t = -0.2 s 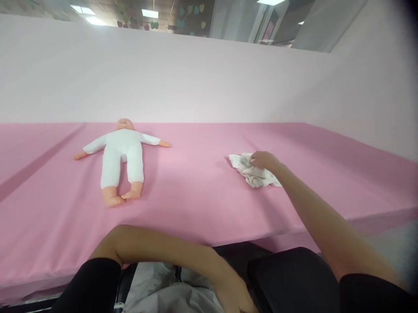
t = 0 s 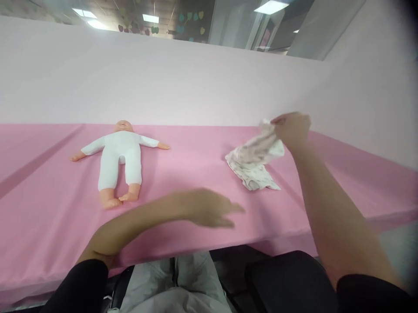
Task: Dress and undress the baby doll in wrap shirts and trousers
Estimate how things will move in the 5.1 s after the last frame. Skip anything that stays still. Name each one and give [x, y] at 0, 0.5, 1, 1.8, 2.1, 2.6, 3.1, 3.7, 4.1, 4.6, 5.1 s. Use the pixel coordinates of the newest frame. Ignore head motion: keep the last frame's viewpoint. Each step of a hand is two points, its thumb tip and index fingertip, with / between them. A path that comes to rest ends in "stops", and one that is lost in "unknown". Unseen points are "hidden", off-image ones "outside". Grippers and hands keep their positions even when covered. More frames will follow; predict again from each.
white wrap shirt with pink and grey print: [257, 150] [199, 144] [181, 145] [187, 151] [188, 149] [189, 148] [192, 140] [196, 134] [202, 145] [185, 167] [185, 168]
left hand: [232, 227]/[242, 215] [179, 121]/[173, 94] [181, 124]/[177, 123] [166, 124]/[170, 123] [156, 125]/[167, 124] [153, 127]/[154, 130] [143, 120]/[153, 111] [146, 112]/[145, 106] [140, 114]/[149, 107] unknown
right hand: [276, 116]/[265, 122] [226, 78]/[221, 69] [200, 104]/[193, 102] [219, 112]/[212, 106] [218, 110]/[214, 111] [231, 114]/[219, 108] [247, 121]/[232, 110] [258, 118]/[243, 96] [265, 116]/[253, 97] [212, 151]/[205, 148] [212, 159]/[210, 157]

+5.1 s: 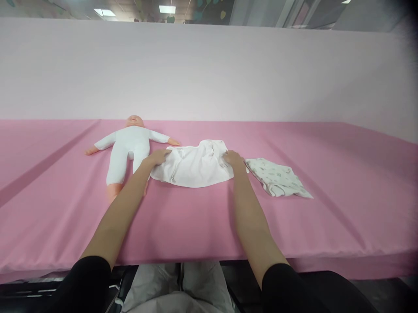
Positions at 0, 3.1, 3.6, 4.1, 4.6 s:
baby doll with white cloth body: [131, 148] [113, 111] [114, 111] [118, 112] [119, 106]
left hand: [165, 158]/[172, 151] [106, 113]/[106, 114] [103, 113]/[103, 114] [109, 114]/[106, 114] [111, 110]/[109, 110]
right hand: [226, 158]/[225, 155] [186, 142]/[185, 144] [192, 139]/[191, 140] [213, 147]/[213, 147] [212, 132]/[212, 128]

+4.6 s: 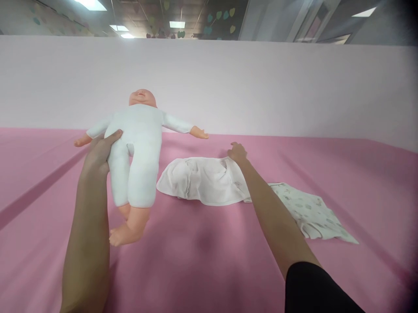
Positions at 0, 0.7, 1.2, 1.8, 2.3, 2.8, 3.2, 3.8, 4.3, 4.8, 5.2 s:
baby doll with white cloth body: [134, 139] [235, 182] [226, 188] [223, 186] [219, 188] [218, 192] [222, 188] stops
white wrap shirt with pink and grey print: [208, 180] [183, 183] [183, 183] [187, 186] [185, 187] [183, 186] [190, 186] [182, 184] [183, 184] [190, 191] [189, 189]
left hand: [122, 132]/[120, 130] [232, 181]/[213, 162] [208, 179]/[197, 183] [166, 174]/[166, 174] [164, 171]/[165, 171] [168, 164]/[169, 171] [187, 164]/[180, 165] [169, 162]/[170, 155] [167, 159]/[168, 147] [178, 161]/[179, 146] [187, 162]/[189, 150]
right hand: [227, 150]/[227, 145] [239, 163]/[232, 159] [227, 177]/[222, 177] [225, 176]/[221, 176] [206, 166]/[202, 158] [183, 163]/[180, 150] [187, 157]/[186, 142] [186, 162]/[176, 152] [187, 165]/[178, 157] [184, 168]/[182, 165] [188, 164]/[183, 165]

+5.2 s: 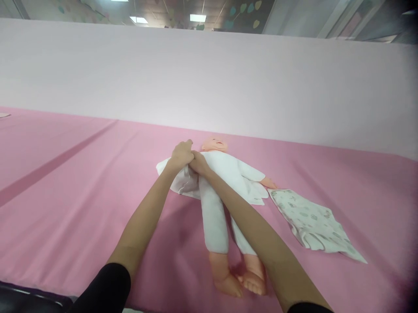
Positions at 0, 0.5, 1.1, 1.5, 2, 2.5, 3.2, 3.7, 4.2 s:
white wrap shirt with pink and grey print: [186, 181] [188, 182] [190, 170] [193, 170] [195, 170] [194, 172] [194, 167] [193, 166] [189, 163]
left hand: [188, 155]/[192, 144] [199, 167]/[207, 147] [175, 164]/[173, 165] [187, 158]/[187, 162] [189, 153]/[190, 159] [205, 148]/[206, 152] [195, 167]/[194, 157] [193, 161]/[194, 155] [186, 161]/[192, 145]
right hand: [189, 158]/[184, 159] [192, 145]/[190, 149] [215, 153]/[206, 155] [218, 155]/[209, 150] [221, 157]/[212, 148] [219, 155]/[210, 146] [222, 148]/[228, 141] [253, 155]/[252, 154] [258, 175]/[256, 177]

